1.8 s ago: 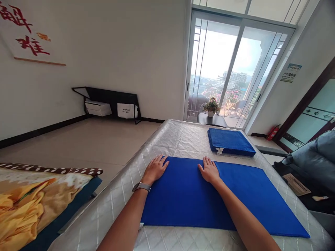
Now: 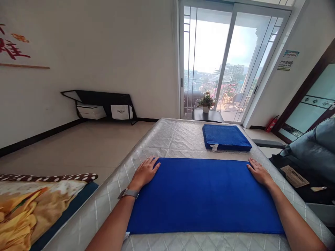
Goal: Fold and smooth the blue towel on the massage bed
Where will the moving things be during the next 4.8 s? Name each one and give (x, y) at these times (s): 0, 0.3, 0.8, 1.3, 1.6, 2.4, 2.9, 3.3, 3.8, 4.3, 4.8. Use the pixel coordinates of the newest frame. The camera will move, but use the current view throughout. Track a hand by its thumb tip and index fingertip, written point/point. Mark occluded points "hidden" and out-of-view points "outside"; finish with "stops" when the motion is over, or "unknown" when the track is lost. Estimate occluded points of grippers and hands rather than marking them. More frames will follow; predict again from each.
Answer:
right hand: (248, 166)/(249, 159) (249, 166)/(249, 159) (201, 171)/(206, 160) (137, 210)/(150, 185) (157, 202)/(168, 182) (254, 197)/(256, 184) (268, 199)/(269, 186) (258, 188)/(257, 180) (169, 180)/(174, 166) (208, 171)/(210, 161) (254, 171)/(253, 164)

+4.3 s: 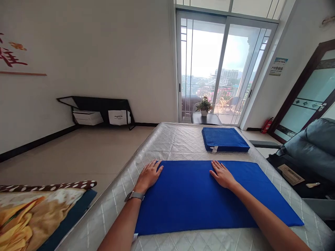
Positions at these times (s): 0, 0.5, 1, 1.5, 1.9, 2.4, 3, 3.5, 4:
right hand: (210, 171)/(211, 162) (252, 170)/(251, 164) (252, 170)/(252, 164) (234, 163)/(231, 158) (168, 176)/(170, 166) (164, 175)/(170, 164) (198, 168)/(203, 160) (243, 169)/(243, 162) (250, 169)/(251, 163)

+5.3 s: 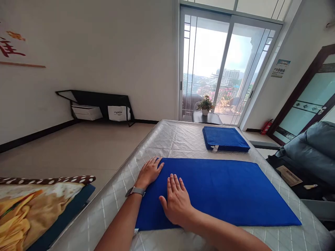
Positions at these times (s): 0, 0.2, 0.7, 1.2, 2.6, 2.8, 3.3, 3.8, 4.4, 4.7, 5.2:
right hand: (160, 196)/(168, 178) (163, 197)/(170, 179) (202, 190)/(207, 177) (256, 191)/(259, 182) (170, 172)/(173, 163) (188, 169)/(192, 160) (235, 165)/(236, 159) (247, 166)/(247, 160) (248, 165)/(247, 160) (248, 164)/(247, 159) (186, 168)/(186, 160)

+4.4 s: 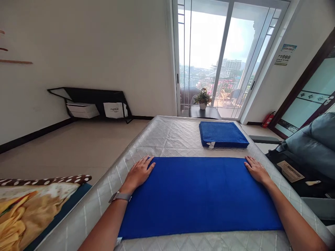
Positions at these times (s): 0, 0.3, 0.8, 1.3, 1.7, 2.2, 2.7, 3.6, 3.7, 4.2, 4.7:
right hand: (246, 162)/(246, 157) (247, 162)/(246, 156) (177, 169)/(179, 159) (157, 172)/(162, 160) (161, 171)/(167, 159) (193, 166)/(199, 157) (233, 165)/(235, 158) (248, 166)/(249, 160) (248, 166)/(250, 159) (236, 167)/(239, 161) (144, 209)/(157, 185)

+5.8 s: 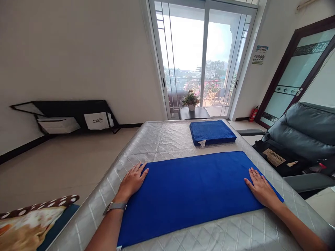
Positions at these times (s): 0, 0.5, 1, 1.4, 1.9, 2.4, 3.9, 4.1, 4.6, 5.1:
right hand: (245, 181)/(248, 170) (252, 177)/(256, 168) (225, 174)/(228, 164) (250, 170)/(252, 162) (218, 169)/(219, 159) (169, 173)/(173, 162) (237, 158)/(235, 153) (237, 158)/(236, 152) (238, 158)/(237, 152) (179, 176)/(177, 166)

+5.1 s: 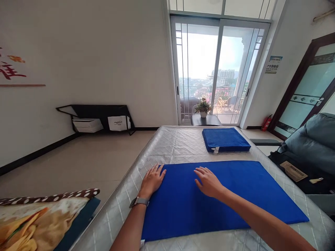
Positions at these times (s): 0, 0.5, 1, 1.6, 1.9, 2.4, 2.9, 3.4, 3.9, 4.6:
right hand: (196, 180)/(194, 170) (183, 178)/(186, 167) (230, 170)/(231, 163) (254, 170)/(251, 164) (254, 170)/(252, 163) (246, 168)/(244, 159) (178, 206)/(178, 186) (213, 193)/(214, 179) (265, 194)/(267, 183) (204, 185)/(204, 172)

